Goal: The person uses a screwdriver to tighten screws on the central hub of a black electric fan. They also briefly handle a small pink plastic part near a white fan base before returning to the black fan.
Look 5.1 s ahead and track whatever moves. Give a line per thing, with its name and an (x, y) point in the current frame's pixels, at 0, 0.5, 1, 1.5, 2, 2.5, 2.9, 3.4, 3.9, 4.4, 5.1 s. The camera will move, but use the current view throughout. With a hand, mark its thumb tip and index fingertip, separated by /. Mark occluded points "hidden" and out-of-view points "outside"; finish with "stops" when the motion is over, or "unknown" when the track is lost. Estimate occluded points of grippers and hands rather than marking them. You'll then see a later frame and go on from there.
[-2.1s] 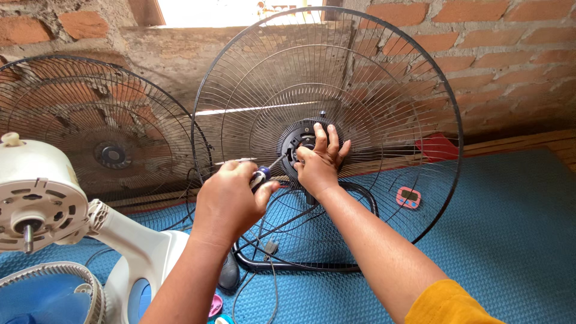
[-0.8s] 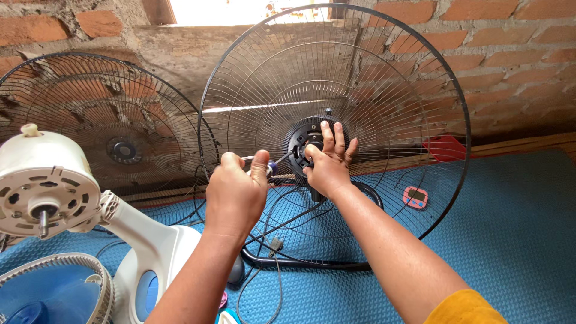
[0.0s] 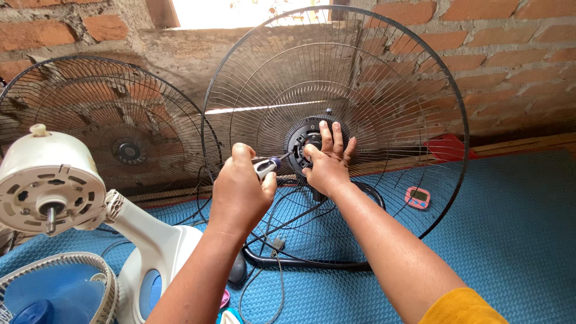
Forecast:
left hand: (271, 174)/(250, 157) (263, 166)/(241, 149) (271, 163)/(252, 165) (285, 178)/(251, 159) (265, 180)/(264, 160) (265, 175)/(254, 156) (263, 164)/(244, 156) (281, 167)/(246, 153) (260, 180)/(252, 155) (266, 155)/(238, 157) (271, 178)/(255, 151)

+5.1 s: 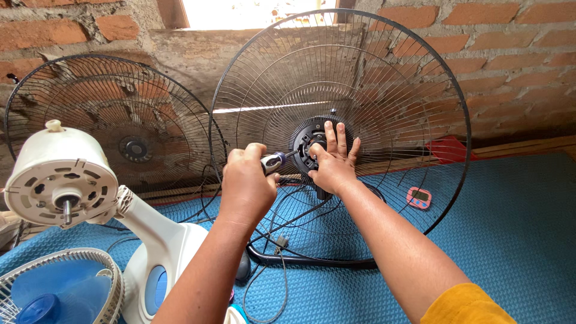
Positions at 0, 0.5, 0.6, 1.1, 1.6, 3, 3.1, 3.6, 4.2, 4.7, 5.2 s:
blue and white handled screwdriver: (277, 159) (277, 160) (276, 160) (278, 160) (278, 161) (278, 160) (279, 161) (277, 159) (281, 164) (269, 185) (222, 220)
left hand: (277, 175)/(262, 148) (275, 169)/(252, 147) (272, 172)/(250, 147) (275, 156)/(253, 157) (274, 175)/(274, 163) (278, 174)/(260, 152) (275, 177)/(261, 153) (283, 162)/(267, 158) (282, 179)/(273, 175) (264, 206)/(260, 185) (216, 234)/(213, 221)
right hand: (309, 174)/(310, 159) (308, 174)/(310, 159) (309, 174)/(311, 160) (309, 174)/(310, 158) (308, 173)/(310, 158) (308, 175)/(310, 159) (308, 175)/(310, 159) (307, 176)/(310, 157) (307, 177)/(310, 158) (310, 178)/(314, 157) (291, 182)/(328, 148)

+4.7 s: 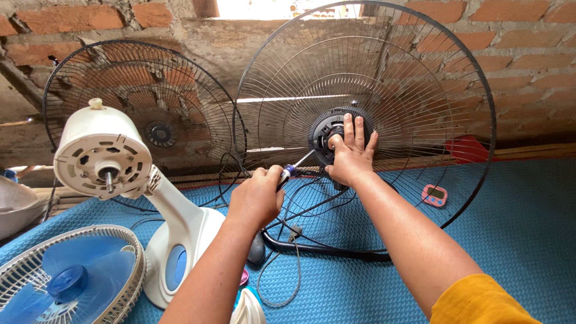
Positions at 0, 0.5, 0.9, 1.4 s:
blue and white handled screwdriver: (288, 172) (240, 204) (211, 235) (199, 257)
left hand: (282, 191)/(279, 172) (235, 216)/(232, 204) (203, 246)/(201, 233) (191, 269)/(190, 254)
right hand: (326, 170)/(331, 149) (307, 173)/(346, 140) (259, 218)/(258, 209) (254, 255)/(253, 255)

